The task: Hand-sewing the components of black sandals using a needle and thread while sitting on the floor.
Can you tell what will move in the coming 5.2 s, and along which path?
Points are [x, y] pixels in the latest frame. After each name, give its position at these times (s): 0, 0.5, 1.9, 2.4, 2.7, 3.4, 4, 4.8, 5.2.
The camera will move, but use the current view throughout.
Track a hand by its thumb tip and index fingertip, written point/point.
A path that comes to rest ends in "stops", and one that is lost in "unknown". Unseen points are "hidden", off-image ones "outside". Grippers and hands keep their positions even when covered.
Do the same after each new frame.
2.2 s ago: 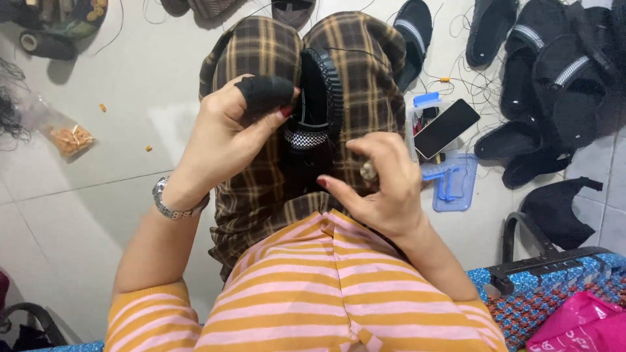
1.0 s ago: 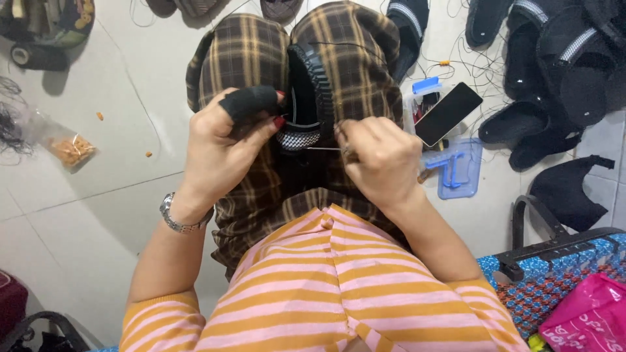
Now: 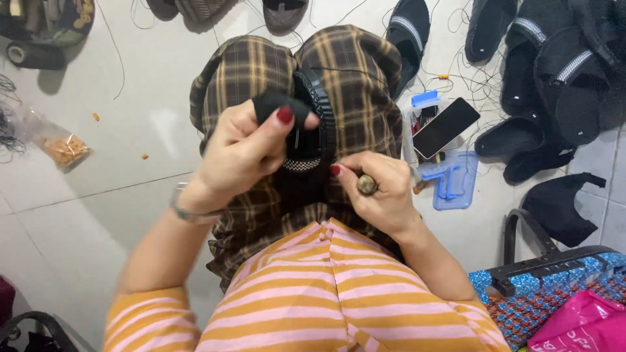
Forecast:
black sandal with checkered strap: [311, 142] [311, 142] [310, 142] [320, 125] stops
wooden-handled sewing awl: [366, 183] [369, 166] [351, 162] [348, 161] [349, 165] [351, 164] [366, 167] [388, 171] [390, 171]
black sewing thread: [328, 164] hidden hidden hidden [303, 127] [319, 135] [330, 142] [344, 150] [345, 152]
left hand: [279, 113]/[303, 122] [170, 45]/[132, 28] [333, 122]/[316, 79] [276, 151]/[247, 145] [273, 123]/[259, 126] [295, 136]/[276, 140] [289, 122]/[295, 96] [298, 139]/[305, 120] [300, 140]/[307, 123]
right hand: [339, 168]/[338, 168] [376, 179]/[355, 146] [346, 172]/[342, 147] [343, 167]/[349, 151] [343, 171]/[352, 151] [344, 168]/[351, 147] [358, 182]/[370, 159] [355, 169]/[356, 159] [353, 168]/[355, 161]

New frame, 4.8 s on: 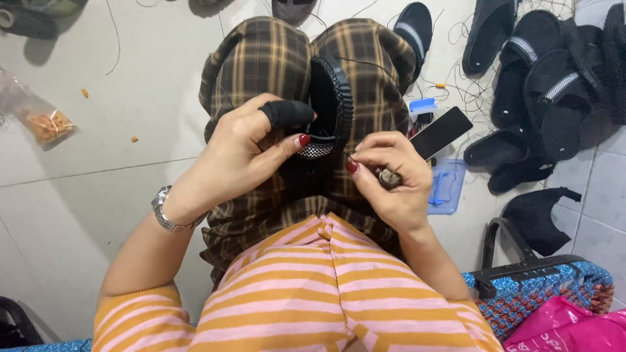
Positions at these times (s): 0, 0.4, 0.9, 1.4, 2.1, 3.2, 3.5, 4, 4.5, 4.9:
black sandal with checkered strap: [324, 125] [324, 125] [324, 125] [324, 125] [324, 125] [412, 171] [393, 170] [321, 127] [319, 136] [323, 143]
wooden-handled sewing awl: [388, 177] [390, 177] [373, 175] [383, 172] [396, 169] hidden hidden [359, 90] [377, 133] [390, 165]
black sewing thread: [346, 154] [347, 157] [342, 157] [345, 155] [349, 151] hidden hidden [182, 173] hidden hidden
left hand: [301, 142]/[309, 123] [303, 143]/[311, 126] [298, 137]/[303, 116] [178, 74]/[156, 86] [297, 98]/[318, 111] [364, 259]/[360, 160] [334, 250]/[330, 176] [137, 181]/[120, 146] [293, 127]/[281, 97] [338, 119]/[346, 89]
right hand: [355, 174]/[357, 164] [354, 173]/[356, 167] [376, 153]/[371, 138] unknown

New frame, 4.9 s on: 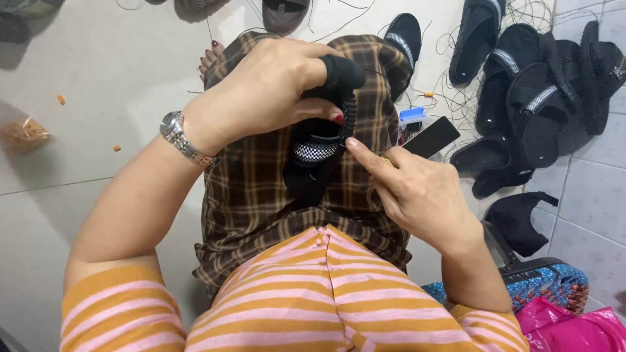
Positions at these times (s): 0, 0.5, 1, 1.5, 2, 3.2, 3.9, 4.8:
wooden-handled sewing awl: [383, 161] [387, 166] [390, 166] [359, 155] [346, 144] [350, 161] [358, 172] [393, 192]
black sewing thread: hidden hidden hidden hidden hidden [306, 122] [336, 144] [352, 165]
left hand: [332, 115]/[341, 85] [341, 108]/[325, 89] [346, 109]/[323, 91] [343, 103]/[319, 87] [331, 101]/[307, 80] [280, 118]/[271, 116] [309, 143]/[303, 141] [312, 125]/[318, 110]
right hand: [380, 176]/[352, 140] [383, 178]/[359, 144] [388, 182]/[363, 140] [370, 176]/[354, 147] [348, 157]/[346, 136] [339, 168]/[351, 148] [354, 176]/[361, 152] [362, 187]/[361, 181]

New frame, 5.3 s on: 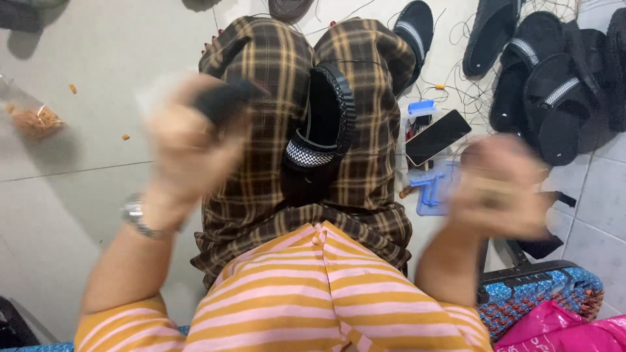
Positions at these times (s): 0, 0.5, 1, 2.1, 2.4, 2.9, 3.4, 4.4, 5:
black sandal with checkered strap: [318, 135] [318, 135] [318, 135] [320, 154] [323, 154] [321, 155] [319, 151] [328, 134] [328, 134]
wooden-handled sewing awl: [400, 189] [411, 178] [374, 194] [391, 175] [387, 183] [366, 180] [359, 176] [348, 170] [394, 190]
left hand: [238, 104]/[236, 93] [271, 156]/[267, 152] [291, 105]/[312, 115] [332, 136]/[345, 95] [345, 133]/[335, 99] [345, 137]/[326, 107] [340, 130]/[329, 102] [325, 175]/[311, 146] [321, 185]/[323, 110]
right hand: [482, 163]/[492, 158] [407, 171]/[406, 132] [342, 177]/[344, 180] [387, 188]/[358, 155] [380, 198]/[363, 153] [377, 198]/[359, 170] [354, 180]/[351, 161] [354, 183]/[351, 155] [363, 181]/[366, 172]

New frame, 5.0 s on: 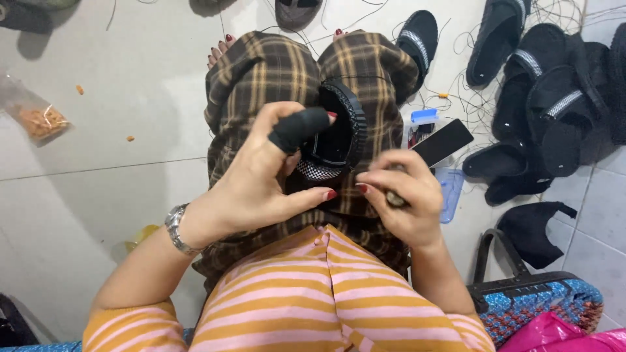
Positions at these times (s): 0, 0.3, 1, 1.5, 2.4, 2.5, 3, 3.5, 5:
wooden-handled sewing awl: [395, 198] [427, 218] [412, 198] [403, 186] [386, 187] [387, 182] [401, 187] [374, 169] [355, 180]
black sewing thread: [352, 178] [372, 191] [312, 132] [362, 159] hidden hidden hidden hidden [329, 160]
right hand: [364, 188]/[367, 179] [414, 224]/[399, 225] [532, 176]/[550, 151] [374, 162]/[376, 171] [379, 193]/[358, 163] [379, 192]/[356, 163] [400, 198]/[368, 160] [381, 193]/[364, 158] [349, 184]/[358, 168]

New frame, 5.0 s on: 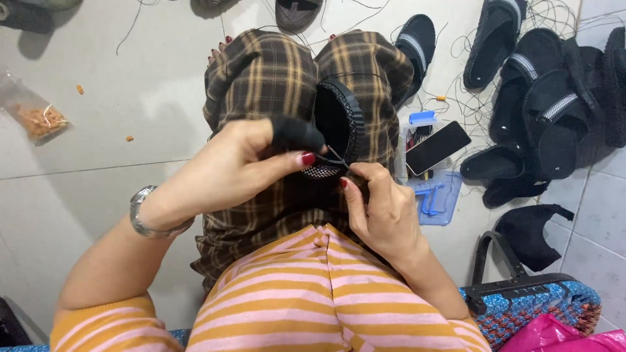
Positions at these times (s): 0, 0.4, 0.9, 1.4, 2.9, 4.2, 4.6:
black sandal with checkered strap: [335, 140] [335, 140] [335, 140] [335, 140] [311, 155] [294, 146] [294, 146]
wooden-handled sewing awl: [355, 177] [380, 183] [399, 192] hidden hidden hidden hidden
black sewing thread: [331, 155] [348, 161] [365, 171] [466, 168] hidden hidden hidden
left hand: [302, 163]/[315, 149] [313, 162]/[322, 154] [311, 147]/[325, 126] [144, 50]/[130, 27] [297, 182]/[286, 198] [253, 142]/[248, 119] [242, 65]/[226, 56]
right hand: [350, 181]/[358, 165] [395, 212]/[394, 175] [387, 177]/[391, 172] [595, 162]/[591, 152] [343, 122]/[361, 83] [408, 157]/[407, 147] [344, 137]/[335, 108]

